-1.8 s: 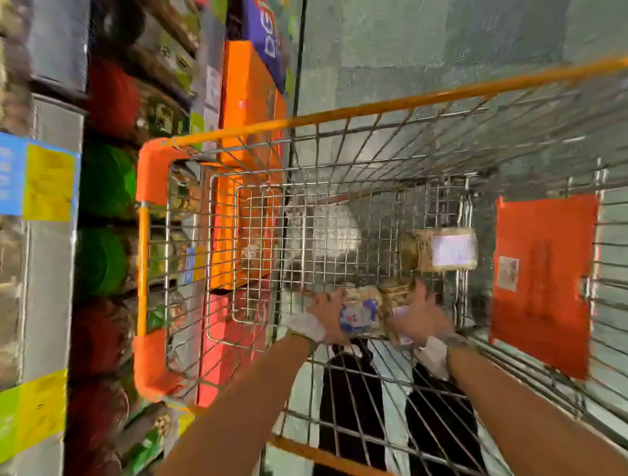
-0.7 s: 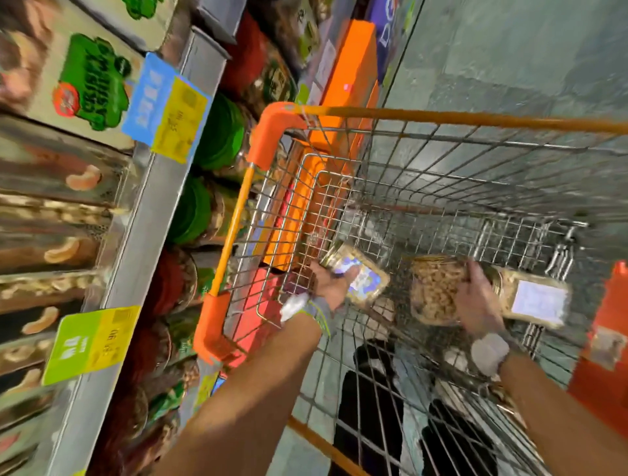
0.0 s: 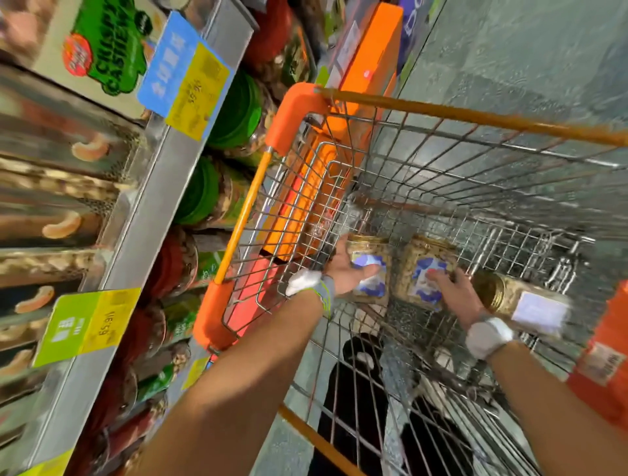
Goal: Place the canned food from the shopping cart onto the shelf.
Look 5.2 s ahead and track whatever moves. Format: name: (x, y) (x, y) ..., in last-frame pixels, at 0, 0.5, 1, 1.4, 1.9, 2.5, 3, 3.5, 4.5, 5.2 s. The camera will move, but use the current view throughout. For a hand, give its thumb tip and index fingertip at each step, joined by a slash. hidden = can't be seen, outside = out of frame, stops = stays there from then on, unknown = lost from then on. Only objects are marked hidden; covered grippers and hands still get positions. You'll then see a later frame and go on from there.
blue-label nut jar with gold lid: (368, 269) (372, 270) (351, 405) hidden hidden hidden hidden hidden hidden hidden
blue-label nut jar with gold lid: (426, 272) (426, 270) (618, 356) hidden hidden hidden hidden hidden hidden hidden
left hand: (380, 270)/(346, 240) (391, 280)/(356, 256) outside/(259, 339) unknown
right hand: (425, 273)/(434, 271) (415, 281)/(432, 266) outside unknown

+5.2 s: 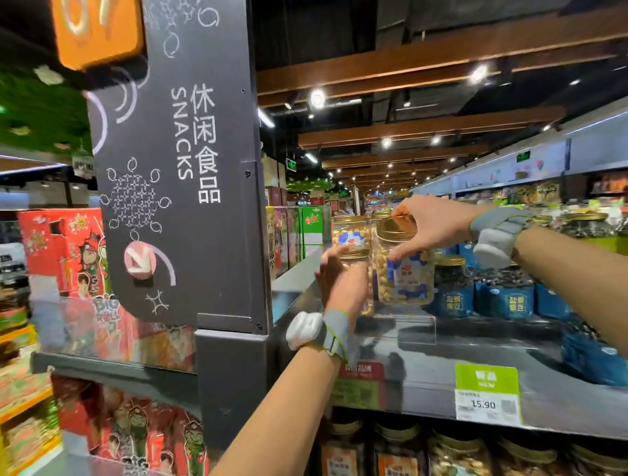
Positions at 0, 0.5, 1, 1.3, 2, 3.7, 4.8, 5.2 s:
blue-label nut jar with gold lid: (403, 263) (399, 281) (397, 285) (394, 286) (391, 280) hidden hidden hidden
left hand: (365, 262)/(349, 250) (364, 282)/(353, 266) (387, 287)/(348, 255) (396, 297)/(351, 250) (418, 264)/(402, 255) unknown
right hand: (385, 255)/(402, 226) (381, 280)/(399, 247) (387, 289)/(383, 242) (388, 289)/(384, 244) (420, 253)/(419, 249) unknown

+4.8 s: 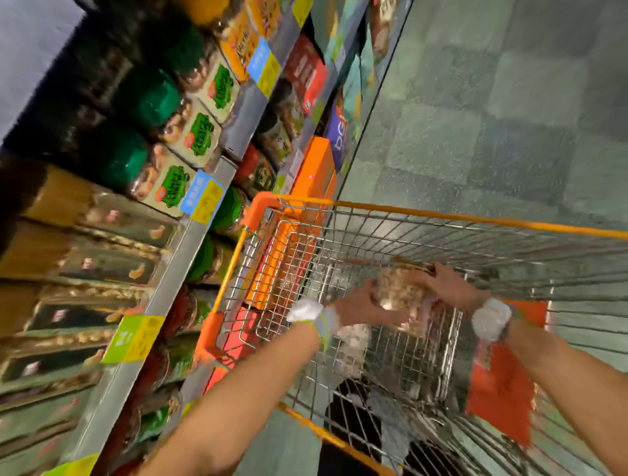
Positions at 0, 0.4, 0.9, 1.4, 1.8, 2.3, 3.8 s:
blue-label nut jar with gold lid: (404, 296) (384, 327) hidden hidden hidden hidden hidden
left hand: (409, 324)/(393, 293) (407, 369)/(348, 315) unknown
right hand: (398, 277)/(415, 281) (373, 317)/(367, 255) unknown

